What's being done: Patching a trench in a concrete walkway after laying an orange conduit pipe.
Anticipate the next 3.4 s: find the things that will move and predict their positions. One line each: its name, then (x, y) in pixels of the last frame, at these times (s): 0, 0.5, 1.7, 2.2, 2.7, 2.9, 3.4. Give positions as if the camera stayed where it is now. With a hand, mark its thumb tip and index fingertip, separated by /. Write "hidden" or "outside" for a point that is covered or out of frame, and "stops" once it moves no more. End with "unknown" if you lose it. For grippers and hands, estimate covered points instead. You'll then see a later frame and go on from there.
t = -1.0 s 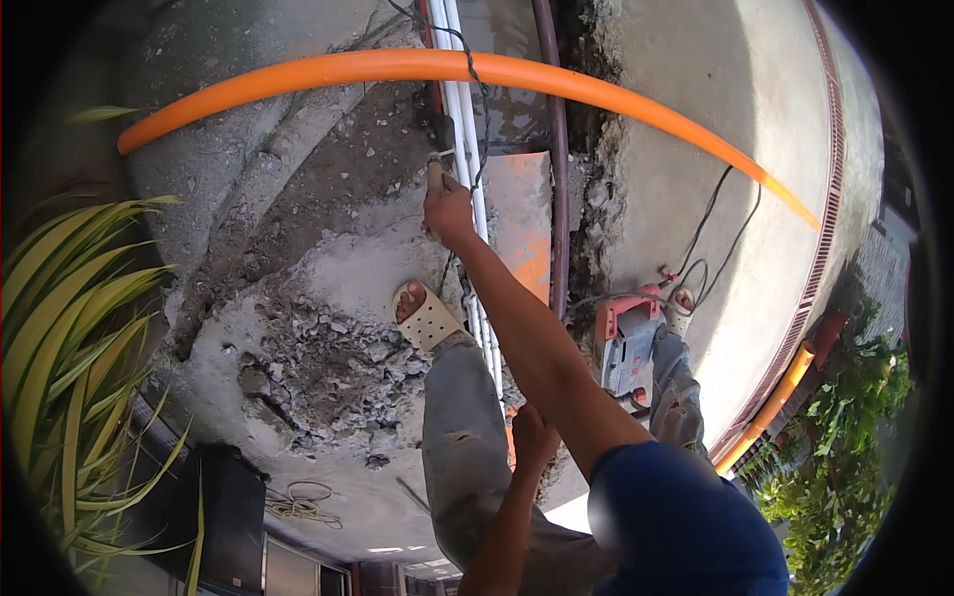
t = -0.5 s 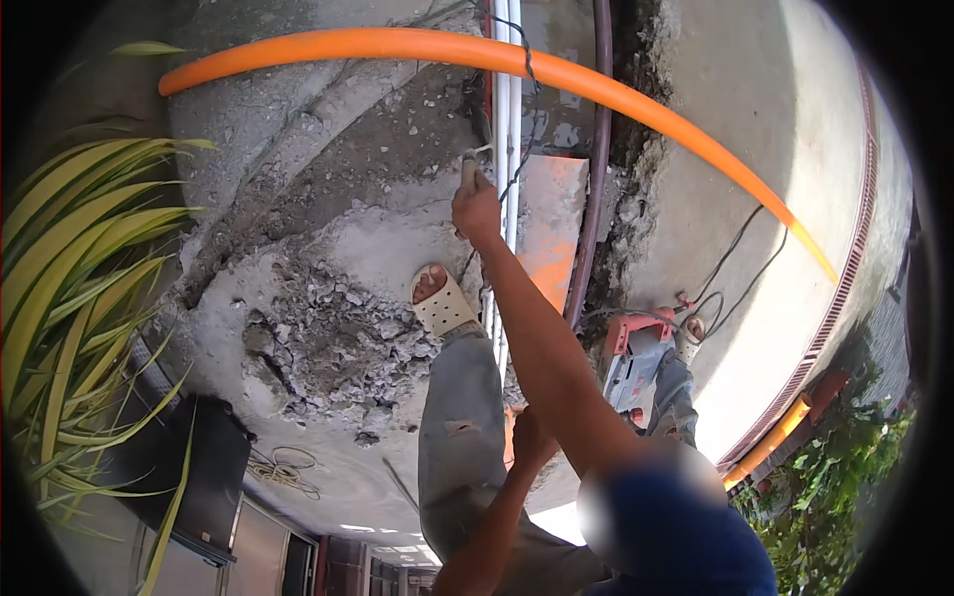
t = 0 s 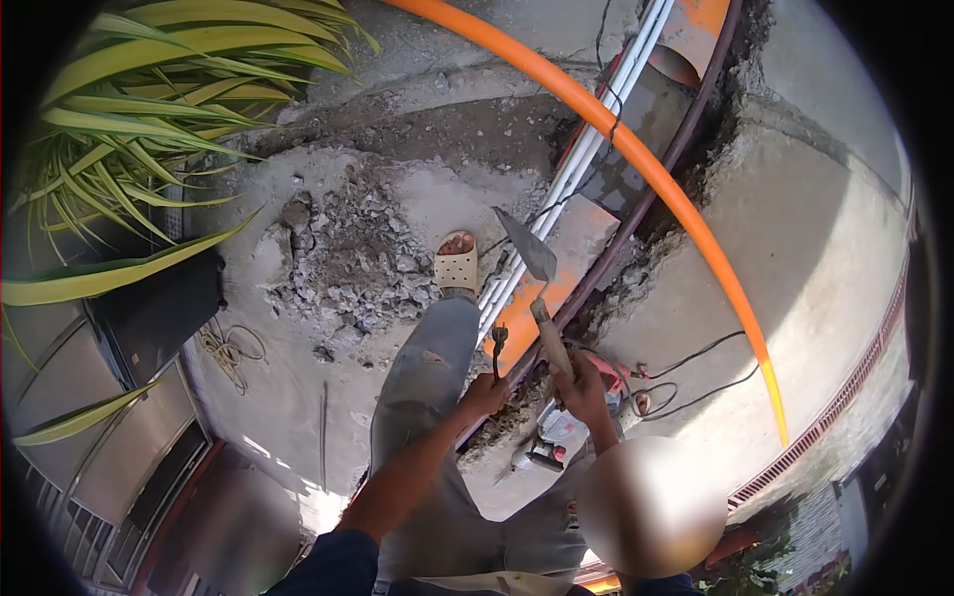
steel trowel with wooden handle: (540, 289) (632, 355) (559, 319) (373, 343) stops
black power cord with plug: (671, 387) (704, 433) (638, 519) (621, 573) (620, 559) (625, 587) (625, 587)
left hand: (508, 377)/(501, 392) (532, 424)/(526, 437) (567, 541)/(573, 543) (558, 579)/(566, 580) (552, 570)/(550, 567) outside/(583, 589) outside
right hand: (556, 364)/(556, 362) (659, 437)/(650, 440) (586, 522)/(591, 510) outside (672, 577)/(673, 578) (648, 595)/(643, 583) outside

